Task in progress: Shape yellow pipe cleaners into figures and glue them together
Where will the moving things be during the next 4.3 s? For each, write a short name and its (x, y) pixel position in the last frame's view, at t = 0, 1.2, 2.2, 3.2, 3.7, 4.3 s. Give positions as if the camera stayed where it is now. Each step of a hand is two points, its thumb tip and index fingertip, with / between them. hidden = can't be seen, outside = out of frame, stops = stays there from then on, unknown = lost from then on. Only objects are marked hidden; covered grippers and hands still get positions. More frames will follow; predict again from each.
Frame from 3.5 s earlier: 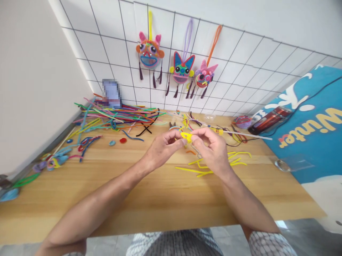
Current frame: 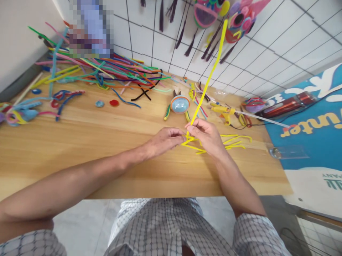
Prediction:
yellow pipe cleaner with a coiled end: (188, 134) (185, 131) (185, 125) (186, 129) (183, 129) (184, 132)
left hand: (189, 140)/(185, 143) (183, 134)/(179, 138) (185, 127)/(181, 132) (185, 131)/(182, 135) (184, 127)/(179, 133) (184, 126)/(176, 135)
right hand: (186, 126)/(190, 133) (187, 130)/(183, 130) (188, 133)/(183, 128) (184, 134)/(190, 141) (184, 133)/(186, 138) (184, 133)/(188, 139)

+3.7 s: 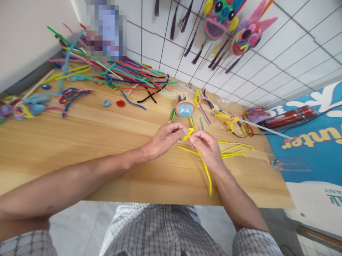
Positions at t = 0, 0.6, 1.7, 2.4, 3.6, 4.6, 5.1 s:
left hand: (190, 131)/(184, 138) (190, 131)/(181, 140) (194, 132)/(184, 139) (190, 140)/(191, 138) (189, 134)/(188, 138) (189, 135)/(183, 139) (187, 133)/(181, 139)
right hand: (189, 138)/(190, 143) (189, 138)/(192, 144) (189, 139)/(188, 131) (188, 137)/(189, 134) (187, 138)/(191, 139) (186, 138)/(189, 142) (187, 138)/(189, 141)

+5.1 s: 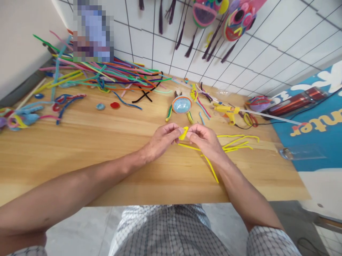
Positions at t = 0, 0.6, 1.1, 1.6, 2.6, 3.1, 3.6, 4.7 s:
left hand: (184, 129)/(179, 136) (187, 130)/(180, 136) (188, 134)/(182, 137) (190, 137)/(185, 133) (178, 131)/(179, 130) (183, 129)/(181, 128) (184, 127)/(181, 129) (189, 133)/(182, 133)
right hand: (186, 134)/(188, 137) (185, 135)/(189, 137) (188, 134)/(186, 134) (186, 132)/(187, 130) (184, 131)/(178, 131) (183, 134)/(180, 131) (183, 134)/(184, 130) (186, 132)/(188, 133)

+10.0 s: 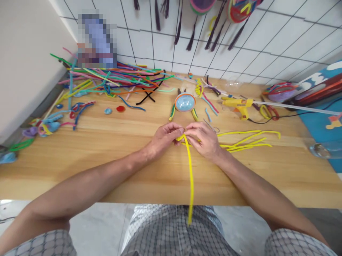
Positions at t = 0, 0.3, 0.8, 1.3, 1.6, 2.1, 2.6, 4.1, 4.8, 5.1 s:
yellow pipe cleaner with a coiled end: (182, 137) (184, 133) (183, 131) (182, 132) (182, 132) (178, 127) (179, 126) (187, 131) (184, 135) (184, 136)
left hand: (187, 130)/(183, 133) (183, 125)/(182, 135) (187, 135)/(183, 136) (188, 138)/(182, 138) (185, 137)/(180, 139) (182, 130)/(179, 135) (183, 129)/(180, 134) (187, 129)/(183, 130) (187, 129)/(183, 133) (188, 133)/(184, 135)
right hand: (186, 135)/(183, 135) (187, 134)/(189, 135) (184, 135)/(184, 128) (187, 129)/(188, 129) (188, 129)/(187, 129) (188, 134)/(183, 134) (188, 134)/(183, 133) (185, 135)/(189, 137) stops

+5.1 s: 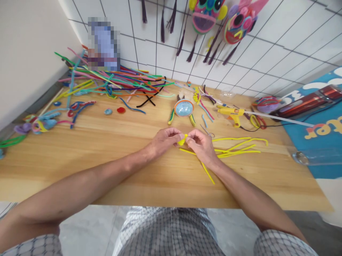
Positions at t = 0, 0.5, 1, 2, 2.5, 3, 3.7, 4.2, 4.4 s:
yellow pipe cleaner with a coiled end: (183, 139) (183, 140) (182, 141) (183, 135) (182, 134) (180, 132) (180, 133) (182, 136) (181, 138)
right hand: (185, 139)/(188, 142) (184, 139)/(188, 142) (184, 139)/(185, 138) (186, 139)/(185, 139) (187, 138)/(181, 138) (186, 139)/(182, 136) (182, 140)/(184, 137) (187, 139)/(185, 139) (188, 140)/(184, 140)

